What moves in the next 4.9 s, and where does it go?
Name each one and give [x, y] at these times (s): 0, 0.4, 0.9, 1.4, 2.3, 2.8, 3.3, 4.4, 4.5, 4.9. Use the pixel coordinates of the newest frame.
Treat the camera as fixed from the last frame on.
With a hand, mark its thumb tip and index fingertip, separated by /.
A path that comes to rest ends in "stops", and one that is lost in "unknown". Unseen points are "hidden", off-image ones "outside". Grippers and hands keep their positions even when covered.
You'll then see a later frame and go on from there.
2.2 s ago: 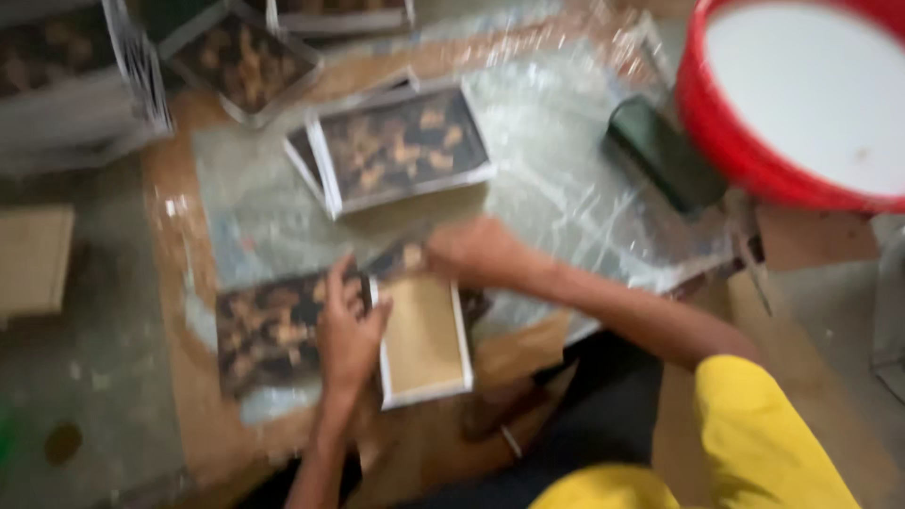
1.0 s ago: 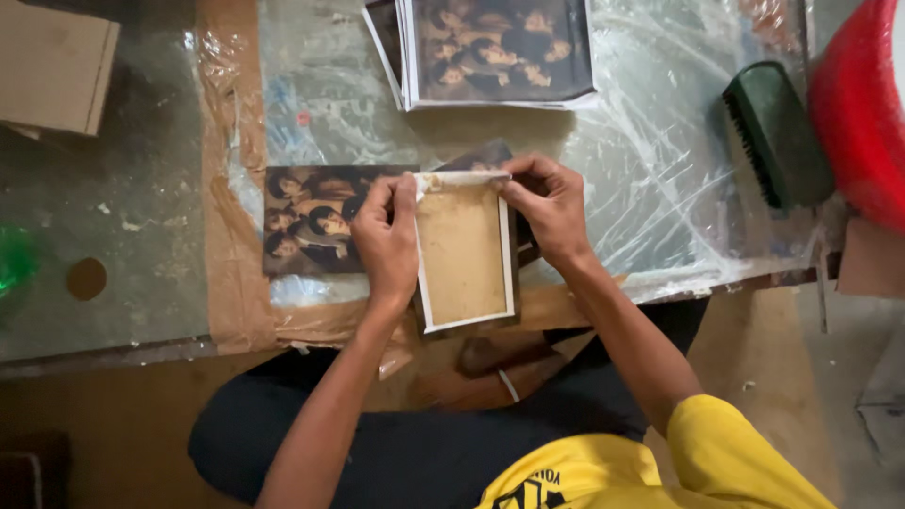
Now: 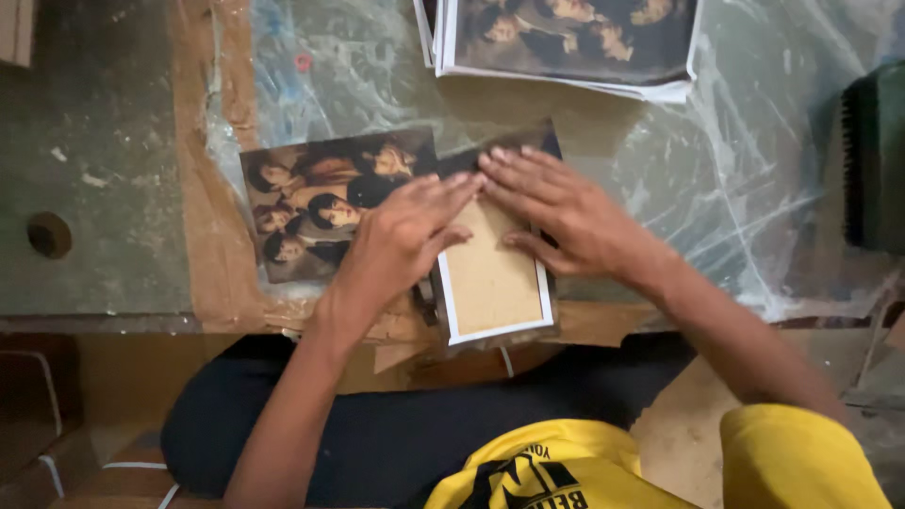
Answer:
photo-wrapped cardboard panel: [491, 262] [485, 268] [528, 250] [528, 250] hidden hidden hidden hidden hidden hidden
stack of dark photo-covered panels: [339, 202] [339, 202] [448, 181] [304, 95] [517, 233] [470, 236] [517, 225] [518, 232] [528, 224] [544, 258]
left hand: [473, 238]/[481, 182] [470, 224]/[474, 199] [470, 190]/[447, 112] [282, 114]/[237, 91] [502, 175]/[506, 145] [403, 246]/[372, 249] [448, 253]/[393, 193] [495, 259]/[402, 181] [488, 263]/[407, 187] [462, 266]/[438, 229]
right hand: [505, 240]/[484, 177] [507, 228]/[483, 209] [698, 356]/[718, 324] [598, 305]/[602, 272] [563, 339]/[561, 313] [559, 201]/[592, 148] [603, 163]/[609, 167] [598, 291]/[649, 194] [577, 276]/[653, 202] [572, 285]/[648, 216]

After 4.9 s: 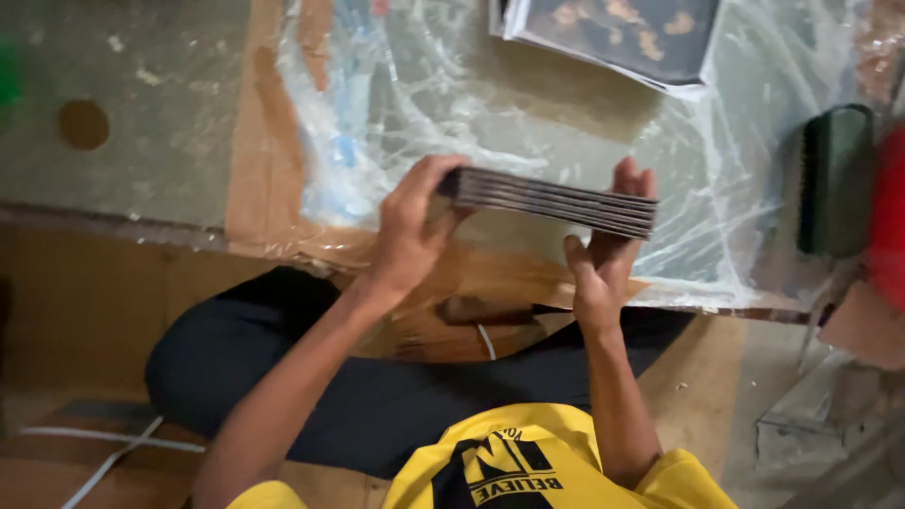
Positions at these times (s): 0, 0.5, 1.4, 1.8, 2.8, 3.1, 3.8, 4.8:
stack of dark photo-covered panels: [554, 202] [257, 52] outside outside stops
cardboard panel with white-bordered photo sheet: [615, 31] [615, 31] [615, 31] [615, 31] outside outside [644, 90] [552, 115]
left hand: [477, 203]/[464, 159] [544, 76]/[537, 36] [840, 44]/[903, 7] [692, 84]/[705, 64] [691, 58]/[651, 48] [662, 47]/[645, 36] [709, 141]/[708, 64] [619, 210]/[621, 183]
right hand: [570, 237]/[647, 174] [632, 309]/[668, 271] [863, 333]/outside [727, 362]/[747, 354] [736, 335]/[745, 322] [740, 330]/[746, 315] [715, 304]/[722, 270] [634, 273]/[642, 242]

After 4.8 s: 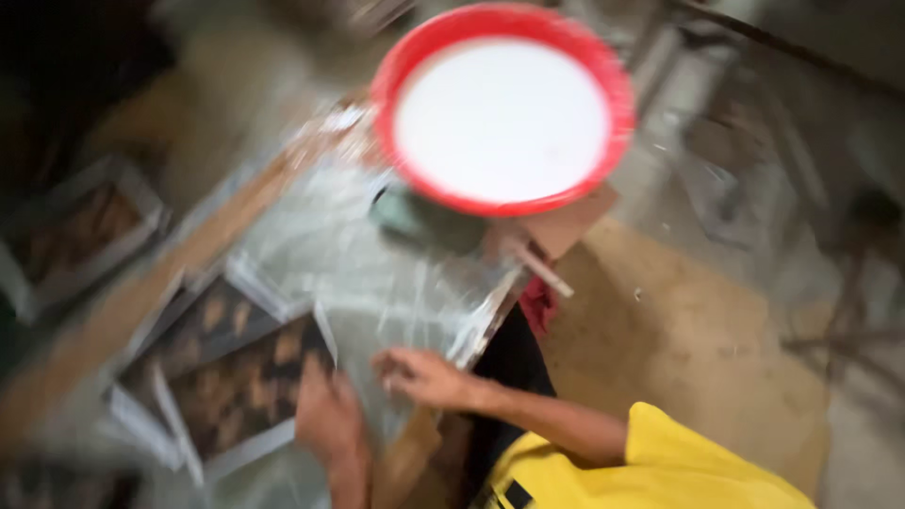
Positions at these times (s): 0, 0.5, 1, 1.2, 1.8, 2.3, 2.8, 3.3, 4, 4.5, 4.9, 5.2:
cardboard panel with white-bordered photo sheet: [247, 396] [281, 373] outside outside outside outside outside outside [308, 489] [307, 497] outside outside
cardboard panel with white-bordered photo sheet: hidden hidden [249, 328] [229, 294] [194, 435] stops
left hand: [338, 373]/[319, 363] [311, 385]/[306, 372] unknown
right hand: [393, 379]/[376, 358] [338, 389]/[338, 377] [337, 308]/[336, 321] [294, 294]/[299, 258] [398, 370]/[387, 366] [424, 360]/[411, 359] [399, 388]/[384, 383] [407, 437]/[371, 425] [389, 408]/[354, 402] [404, 397]/[360, 378] [352, 416]/[345, 378] [397, 412]/[372, 400]

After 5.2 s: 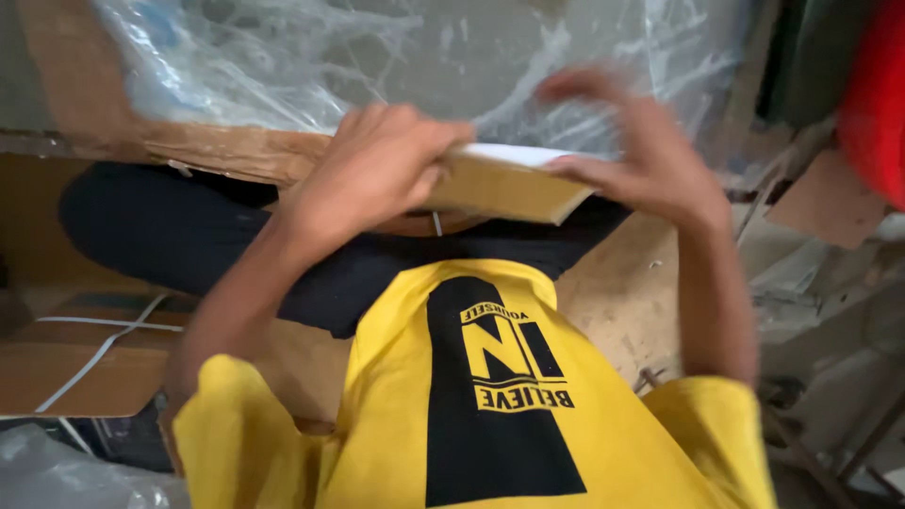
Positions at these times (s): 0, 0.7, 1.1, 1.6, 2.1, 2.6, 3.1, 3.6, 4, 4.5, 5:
cardboard panel with white-bordered photo sheet: [502, 184] [478, 141] [478, 141] [455, 134] [483, 111] [489, 116] [489, 113] [513, 152] [525, 150] [494, 148] [478, 169]
left hand: [437, 170]/[457, 135] [470, 133]/[452, 65] [435, 140]/[433, 83] [350, 118]/[334, 83] [411, 69]/[435, 60] [425, 44]/[450, 43] [434, 27]/[447, 17] [472, 117]/[462, 65] [443, 101]/[459, 73] [497, 110]/[461, 32] [457, 113]/[463, 66]
right hand: [538, 162]/[531, 116] [522, 125]/[512, 67] [523, 131]/[514, 87] [477, 153]/[481, 67] [517, 95]/[553, 49] [585, 41]/[557, 63] [569, 47]/[561, 45] [601, 111]/[592, 107] [621, 105]/[610, 104] [538, 114]/[543, 77] [498, 123]/[481, 68]

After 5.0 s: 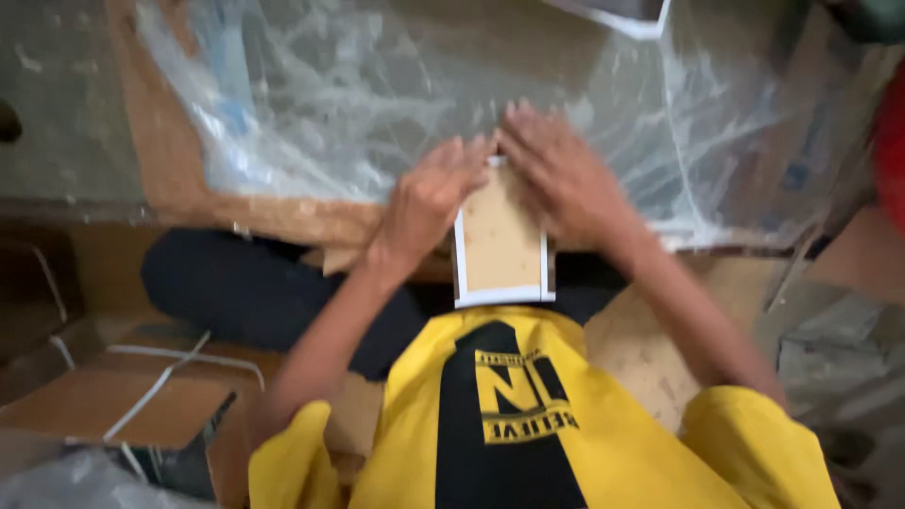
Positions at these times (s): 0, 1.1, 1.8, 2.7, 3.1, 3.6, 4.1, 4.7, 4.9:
cardboard panel with white-bordered photo sheet: [503, 230] [515, 208] [530, 206] [489, 207] [487, 199] [461, 101] outside outside hidden
cardboard panel with white-bordered photo sheet: [615, 11] [615, 11] [615, 11] [615, 11] [615, 11] [615, 11] outside [773, 395] [633, 358]
left hand: [483, 181]/[489, 142] [452, 194]/[467, 165] [468, 167]/[474, 153] [473, 179]/[481, 140] [422, 166]/[431, 131] [394, 156]/[355, 104] outside [594, 218]/[597, 178] [535, 237]/[550, 193]
right hand: [522, 186]/[506, 140] [577, 186]/[576, 169] [601, 141]/[585, 141] [512, 182]/[491, 134] [532, 178]/[534, 135] [607, 250]/[604, 226] [648, 259]/[656, 236] [693, 216]/[718, 170] [614, 240]/[603, 187]

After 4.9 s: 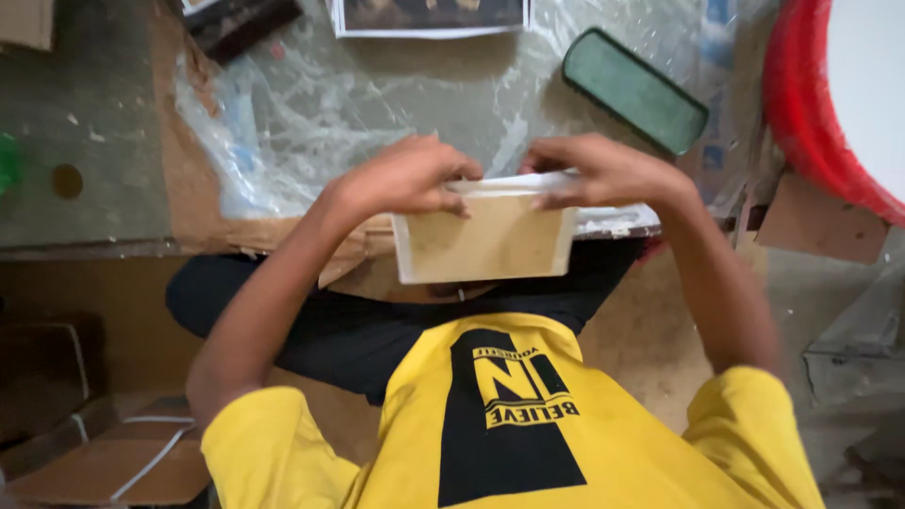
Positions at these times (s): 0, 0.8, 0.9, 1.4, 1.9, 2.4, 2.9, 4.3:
cardboard panel with white-bordered photo sheet: [485, 229] [443, 176] [439, 169] [419, 163] [404, 186] [416, 203] [418, 172] [409, 168]
left hand: [469, 210]/[477, 176] [447, 175]/[441, 143] [447, 180]/[448, 149] [414, 172]/[419, 149] [368, 181]/[344, 158] [438, 193]/[437, 173] [433, 184]/[418, 152] [414, 180]/[415, 152]
right hand: [537, 206]/[522, 167] [513, 173]/[493, 133] [491, 180]/[471, 138] [522, 163]/[505, 132] [445, 196]/[448, 122] [494, 185]/[480, 146] [506, 159]/[474, 139] [480, 177]/[469, 156]

